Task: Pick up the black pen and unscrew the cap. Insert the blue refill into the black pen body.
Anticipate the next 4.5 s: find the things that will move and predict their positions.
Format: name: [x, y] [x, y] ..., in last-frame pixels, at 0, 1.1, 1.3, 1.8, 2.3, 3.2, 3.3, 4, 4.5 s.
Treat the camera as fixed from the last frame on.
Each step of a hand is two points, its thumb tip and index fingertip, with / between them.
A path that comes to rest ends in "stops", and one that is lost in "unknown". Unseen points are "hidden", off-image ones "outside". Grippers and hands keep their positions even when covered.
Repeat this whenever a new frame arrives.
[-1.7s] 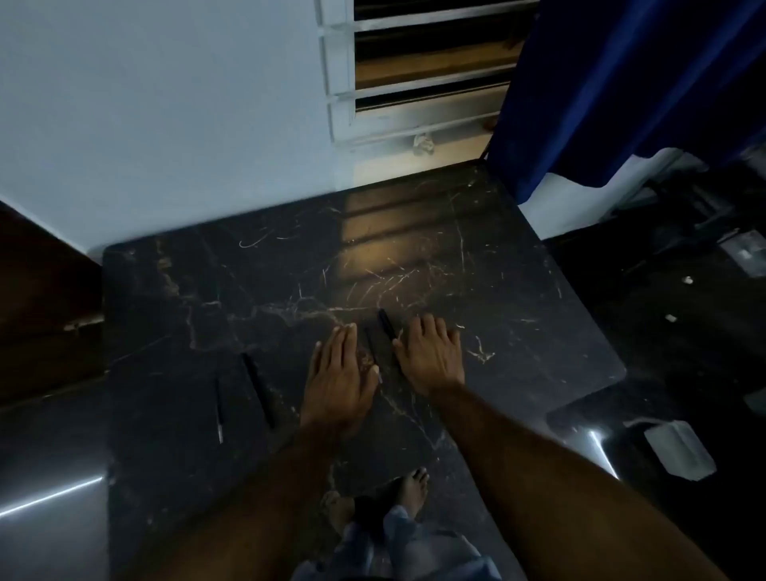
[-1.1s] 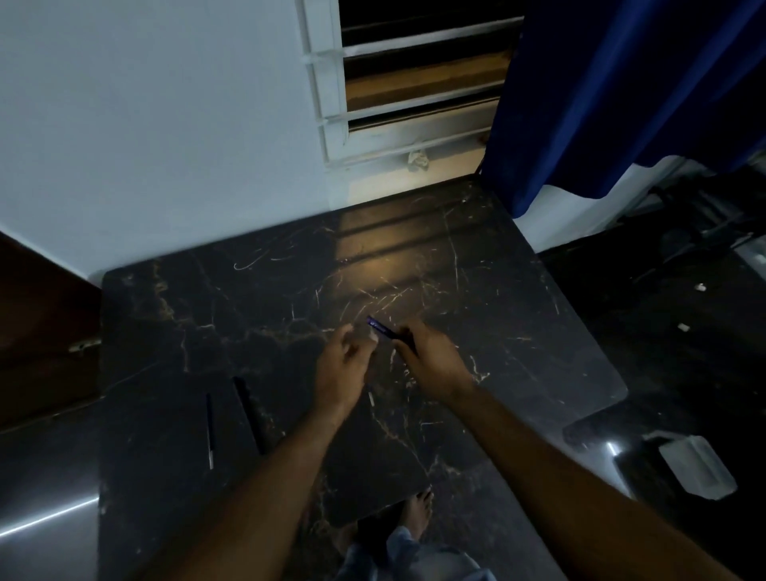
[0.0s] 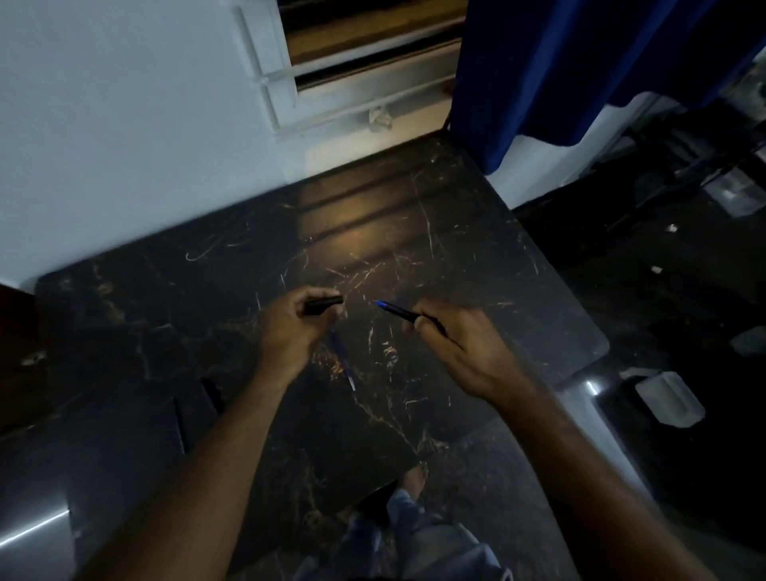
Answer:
black pen barrel: [424, 320] [413, 263] [410, 262] [420, 267] [372, 283] [364, 274] [363, 276] [350, 298] [364, 295]
black pen cap: [321, 304] hidden hidden hidden hidden [335, 288] stops
black pen grip section with blue tip: [389, 308] [347, 257] [340, 248] [340, 271] [309, 292] [296, 290] [292, 290] [289, 312] [306, 306]
left hand: [340, 311]/[338, 296] [358, 270]/[359, 253] [352, 255]/[353, 246] [354, 265]/[351, 284] [294, 277]/[294, 340] [306, 288]/[304, 283] [305, 289]/[304, 290] [291, 293]/[299, 324] [297, 283]/[318, 313]
right hand: [417, 314]/[410, 331] [394, 264]/[397, 265] [389, 261]/[397, 266] [393, 262]/[406, 273] [345, 284]/[357, 291] [344, 279]/[343, 276] [345, 278]/[341, 275] [338, 302]/[332, 298] [352, 297]/[347, 294]

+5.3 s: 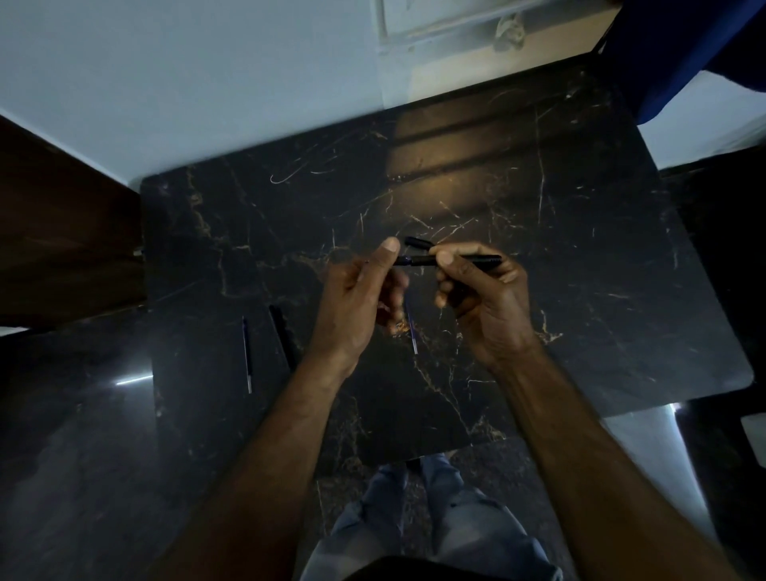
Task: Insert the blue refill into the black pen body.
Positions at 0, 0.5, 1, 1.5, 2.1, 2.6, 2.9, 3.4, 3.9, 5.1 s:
black pen barrel: [455, 260] [463, 251] [467, 246] [460, 246] [466, 249] [501, 249] [522, 248] [510, 268] [509, 270] [463, 248]
black pen grip section with blue tip: [395, 260] [389, 250] [386, 239] [385, 236] [386, 248] [361, 238] [390, 259] [389, 261] [389, 262] [394, 266]
blue ink refill: hidden hidden hidden hidden hidden [441, 246] [462, 240] [447, 263] [446, 264] [400, 234]
left hand: [391, 244]/[402, 288] [395, 254]/[395, 249] [395, 244]/[396, 239] [392, 240]/[395, 233] [394, 247]/[401, 256] [358, 248]/[361, 243] [402, 267]/[402, 256] [397, 267]/[397, 255] [397, 269]/[397, 256] [377, 239]/[384, 233]
right hand: [441, 260]/[437, 255] [445, 251]/[443, 247] [446, 238]/[439, 241] [435, 243]/[418, 236] [420, 247]/[416, 249] [450, 247]/[453, 251] [473, 241]/[474, 246] [465, 263]/[466, 269] [465, 265]/[466, 271] [423, 242]/[420, 244]

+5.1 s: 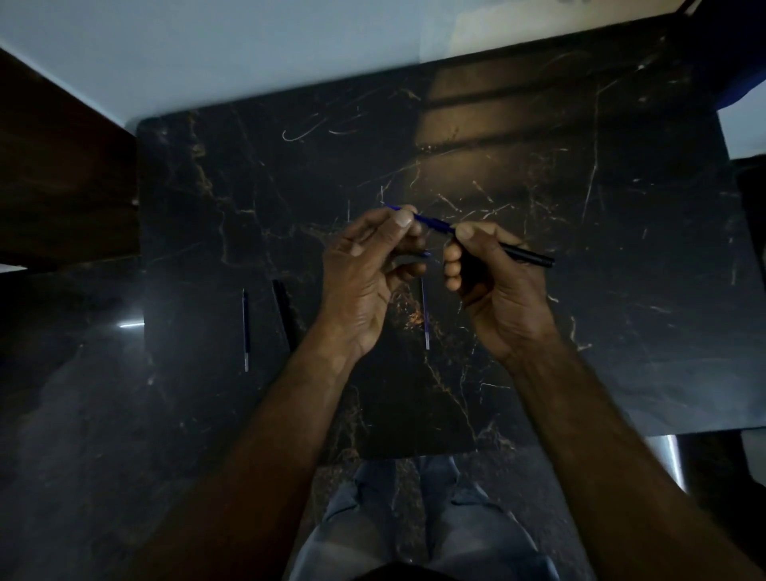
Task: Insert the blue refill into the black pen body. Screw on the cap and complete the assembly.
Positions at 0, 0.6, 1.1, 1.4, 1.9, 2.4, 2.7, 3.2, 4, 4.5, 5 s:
black pen barrel: [506, 248] [591, 274] [588, 282] [578, 282] [548, 269] [530, 275] [507, 281] [476, 273] [487, 258] [528, 249] [545, 266]
blue ink refill: [433, 223] [436, 228] [441, 238] [439, 243] [434, 247] stops
blue ink refill: [425, 309] [425, 309] [425, 309] [425, 309] [425, 309] [414, 323] [353, 263] [358, 264] [423, 249] [476, 238] [492, 263]
left hand: [403, 224]/[412, 219] [416, 222]/[414, 215] [413, 233]/[417, 225] [413, 233]/[420, 223] [438, 298]/[416, 307] [424, 313]/[415, 330] [346, 261]/[355, 272] [352, 261]/[363, 274] [395, 238]/[434, 235] [389, 238]/[394, 219] [418, 262]/[415, 248]
right hand: [458, 234]/[454, 237] [540, 252]/[533, 253] [538, 259]/[530, 261] [530, 262]/[520, 262] [501, 251]/[494, 252] [482, 263]/[474, 264] [453, 274]/[460, 276] [432, 274]/[429, 268] [446, 255]/[443, 254] [495, 241]/[493, 241] [511, 258]/[506, 263]

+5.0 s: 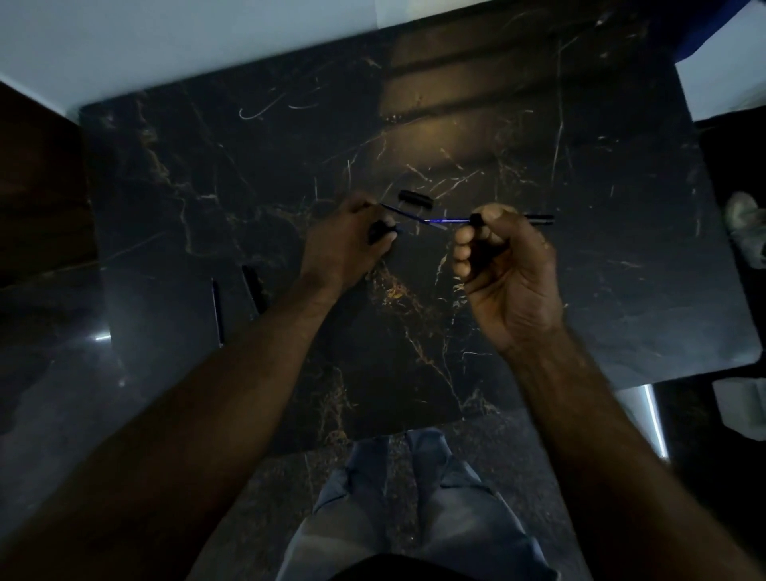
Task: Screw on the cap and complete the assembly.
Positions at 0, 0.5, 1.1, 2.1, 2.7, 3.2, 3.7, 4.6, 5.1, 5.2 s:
black pen barrel: [515, 219] [527, 192] [506, 193] [481, 206] [511, 214] [497, 250] [479, 241] [480, 246] [485, 247] [487, 244]
black pen grip section with blue tip: [387, 229] [376, 197] [361, 203] [390, 211] [400, 210] [407, 239] [392, 237] [397, 243] [396, 233] [399, 232]
blue ink refill: [462, 222] [452, 191] [428, 196] hidden hidden hidden hidden hidden hidden hidden
left hand: [391, 235]/[387, 221] [382, 204]/[389, 188] [374, 210]/[379, 196] [404, 217]/[411, 200] [409, 216]/[431, 202] [422, 242]/[437, 233] [407, 241]/[419, 228] [416, 247]/[421, 238] [411, 240]/[416, 229] [414, 237]/[421, 229]
right hand: [481, 215]/[476, 220] [479, 192]/[471, 192] [454, 193]/[451, 193] [436, 192]/[439, 216] [484, 199]/[492, 224] [475, 241]/[482, 249] [467, 241]/[469, 247] [496, 228]/[480, 221] [479, 244]/[476, 238] [482, 234]/[482, 253]

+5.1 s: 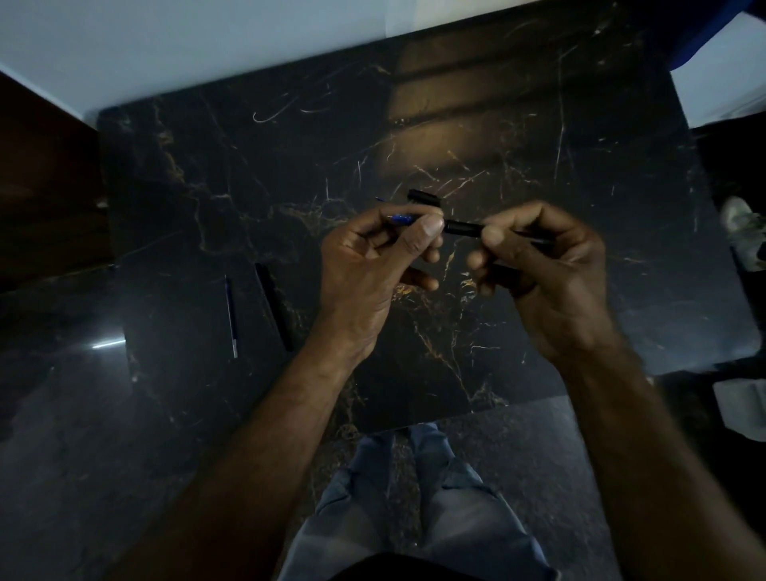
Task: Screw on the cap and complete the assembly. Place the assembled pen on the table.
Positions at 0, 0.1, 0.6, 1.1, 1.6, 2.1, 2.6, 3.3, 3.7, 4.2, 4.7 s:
black pen barrel: [498, 235] [500, 232] [480, 225] [478, 210] [463, 208] [486, 201] [525, 215] [550, 185] [519, 200] [462, 205] [424, 228]
black pen cap: [425, 198] [425, 198] [425, 198] [425, 198] [425, 198] [425, 198] [423, 195] [421, 181] [398, 191] [384, 207] [376, 212]
black pen grip section with blue tip: [414, 222] [416, 221] [404, 217] [399, 208] [387, 208] [411, 213] [463, 208] [479, 175] [450, 198] [414, 207] hidden
left hand: [427, 229]/[433, 218] [430, 227]/[436, 218] [416, 222]/[419, 217] [411, 212]/[415, 207] [399, 212]/[403, 209] [419, 215]/[423, 201] [413, 194]/[418, 181] [424, 192]/[420, 176] [401, 201]/[400, 181] [393, 213]/[395, 193] [380, 216]/[385, 210]
right hand: [493, 231]/[490, 227] [495, 223]/[495, 241] [491, 206]/[475, 231] [461, 223]/[457, 202] [448, 222]/[443, 201] [466, 195]/[459, 210] [505, 206]/[500, 215] [525, 181]/[518, 183] [499, 194]/[492, 199] [448, 205]/[450, 210] [423, 238]/[417, 232]

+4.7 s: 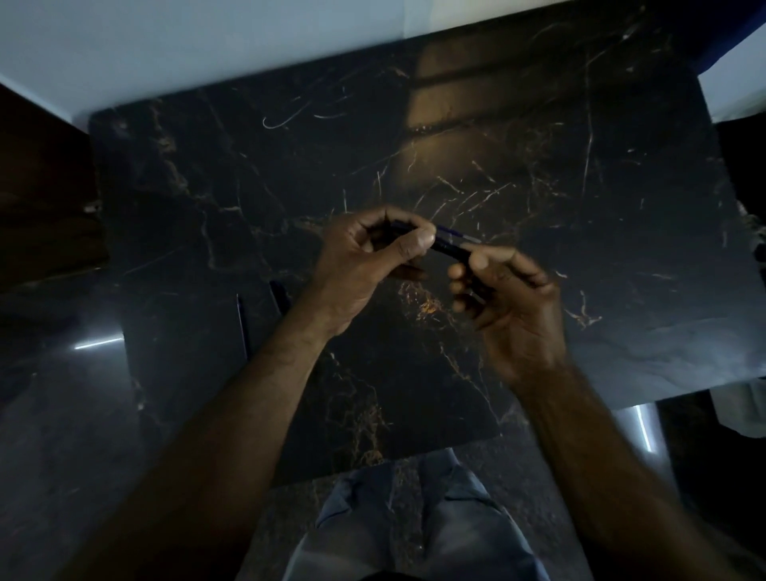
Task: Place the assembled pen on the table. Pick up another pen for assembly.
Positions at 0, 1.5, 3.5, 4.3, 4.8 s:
black pen barrel: [476, 260] [391, 290] [391, 290] hidden hidden
black pen cap: [413, 235] [414, 255] [414, 255] hidden hidden
black pen with blue tip: [284, 305] [252, 328] hidden [163, 231] [24, 249]
black pen cap: [279, 294] [263, 304] [277, 269] [161, 310] hidden
left hand: [419, 241]/[425, 235] [177, 343]/[190, 334] [290, 278]/[280, 270] [202, 232]/[232, 183] unknown
right hand: [469, 267]/[463, 260] [269, 319]/[285, 309] unknown

